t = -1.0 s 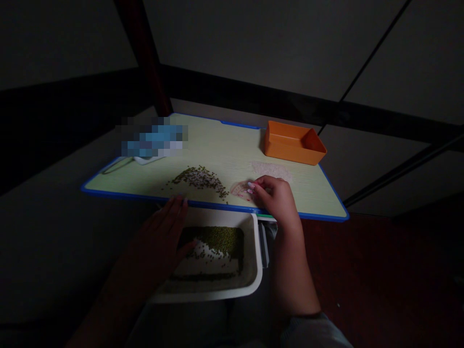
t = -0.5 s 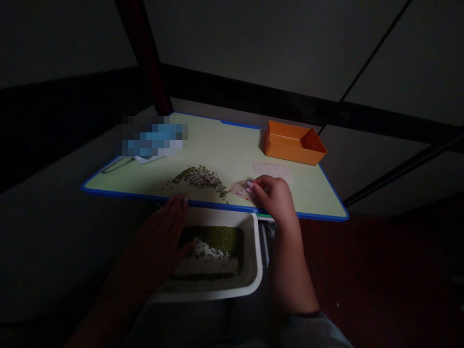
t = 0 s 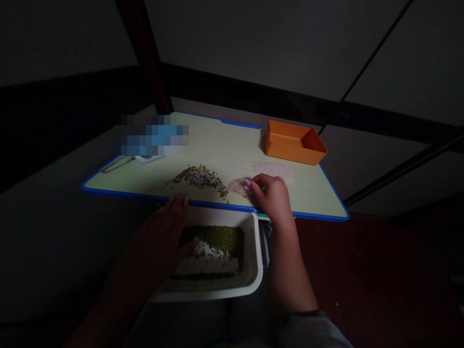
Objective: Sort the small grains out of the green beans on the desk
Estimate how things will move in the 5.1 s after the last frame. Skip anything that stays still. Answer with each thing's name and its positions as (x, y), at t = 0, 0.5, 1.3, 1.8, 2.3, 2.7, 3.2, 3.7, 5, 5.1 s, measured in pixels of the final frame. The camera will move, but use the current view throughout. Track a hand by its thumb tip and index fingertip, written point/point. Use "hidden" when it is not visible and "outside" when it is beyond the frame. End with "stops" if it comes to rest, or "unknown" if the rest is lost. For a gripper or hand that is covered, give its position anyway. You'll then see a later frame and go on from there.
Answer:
clear pink plastic protractor: (240, 188) (263, 178) (260, 173) (230, 195) (241, 193) (238, 196) (236, 192) (233, 194) (253, 180) (253, 179)
right hand: (249, 182)/(249, 187) (271, 174)/(271, 179) (267, 171)/(266, 176) (236, 188)/(238, 196) (248, 184)/(245, 189) (245, 185)/(242, 191) (243, 184)/(240, 188) (241, 186)/(239, 190) (262, 178)/(260, 183) (261, 176)/(260, 180)

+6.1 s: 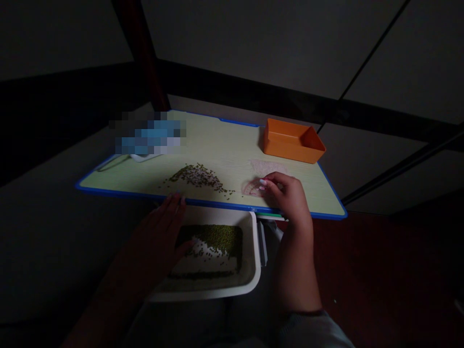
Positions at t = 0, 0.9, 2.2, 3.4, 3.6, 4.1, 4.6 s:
clear pink plastic protractor: (253, 189) (247, 197) (247, 188) (251, 185) (255, 181) (251, 180) (252, 177)
right hand: (264, 181)/(260, 185) (253, 188)/(254, 194) (256, 182)/(256, 188) (260, 180)/(260, 186) (265, 177)/(265, 183) (263, 174)/(261, 179) (261, 173)/(261, 178)

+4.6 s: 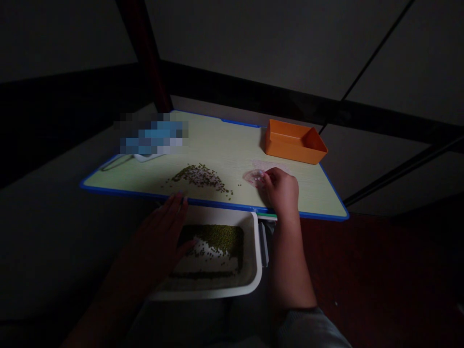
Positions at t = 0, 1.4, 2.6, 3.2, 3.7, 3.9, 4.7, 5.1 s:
clear pink plastic protractor: (254, 178) (242, 188) (238, 188) (237, 188) (237, 191) (236, 191) (237, 189) (237, 187)
right hand: (263, 174)/(262, 179) (251, 180)/(247, 185) (246, 179)/(242, 184) (245, 180)/(241, 185) (245, 181)/(242, 187) (244, 181)/(241, 187) (245, 180)/(242, 185) (246, 179)/(242, 183)

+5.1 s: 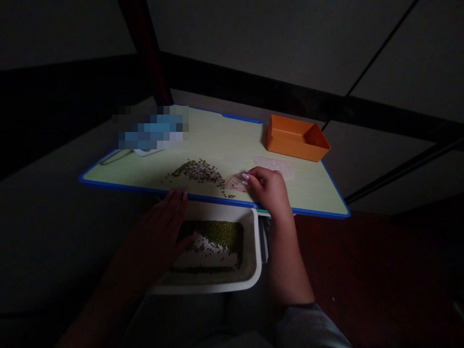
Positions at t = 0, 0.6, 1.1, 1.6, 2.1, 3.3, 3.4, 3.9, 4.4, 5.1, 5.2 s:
clear pink plastic protractor: (237, 183) (236, 183) (239, 179) (237, 178) (236, 179) (232, 183) (231, 184) (230, 187) stops
right hand: (246, 175)/(243, 180) (245, 174)/(241, 180) (248, 173)/(246, 178) (246, 172)/(243, 176) (245, 172)/(242, 178) (240, 175)/(239, 180) (240, 175)/(238, 180) (239, 178)/(237, 183) (237, 180)/(237, 185) stops

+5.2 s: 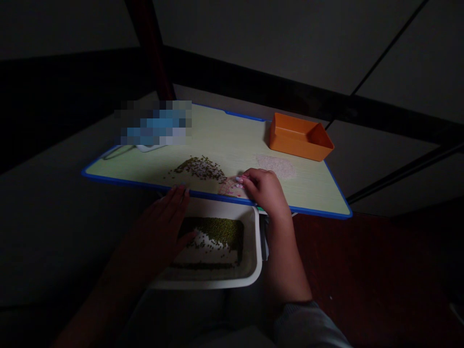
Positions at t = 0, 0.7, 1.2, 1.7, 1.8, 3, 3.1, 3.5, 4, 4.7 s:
clear pink plastic protractor: (231, 187) (231, 187) (233, 188) (232, 188) (231, 188) (245, 179) (251, 178) (248, 180) (247, 175) (244, 177)
right hand: (238, 179)/(238, 183) (238, 178)/(237, 183) (240, 179)/(237, 183) (241, 179)/(238, 184) (240, 180)/(238, 185) (253, 172)/(251, 179) (262, 172)/(260, 178) (258, 174)/(257, 180) (257, 170)/(256, 175) (254, 172)/(252, 177)

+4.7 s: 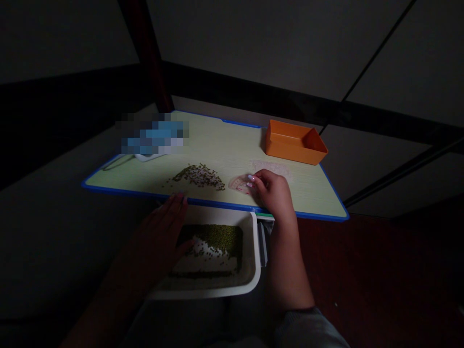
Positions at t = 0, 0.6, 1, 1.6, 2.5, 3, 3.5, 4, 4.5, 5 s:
clear pink plastic protractor: (241, 184) (235, 186) (234, 188) (236, 195) (233, 192) (228, 190) (239, 187) (241, 182) (239, 182) (265, 175)
right hand: (251, 178)/(249, 183) (244, 178)/(241, 183) (243, 180)/(241, 185) (244, 184)/(244, 191) (241, 183)/(241, 189) (235, 183)/(237, 191) (247, 180)/(247, 187) (250, 178)/(250, 184) (248, 177)/(247, 184) (274, 171)/(273, 176)

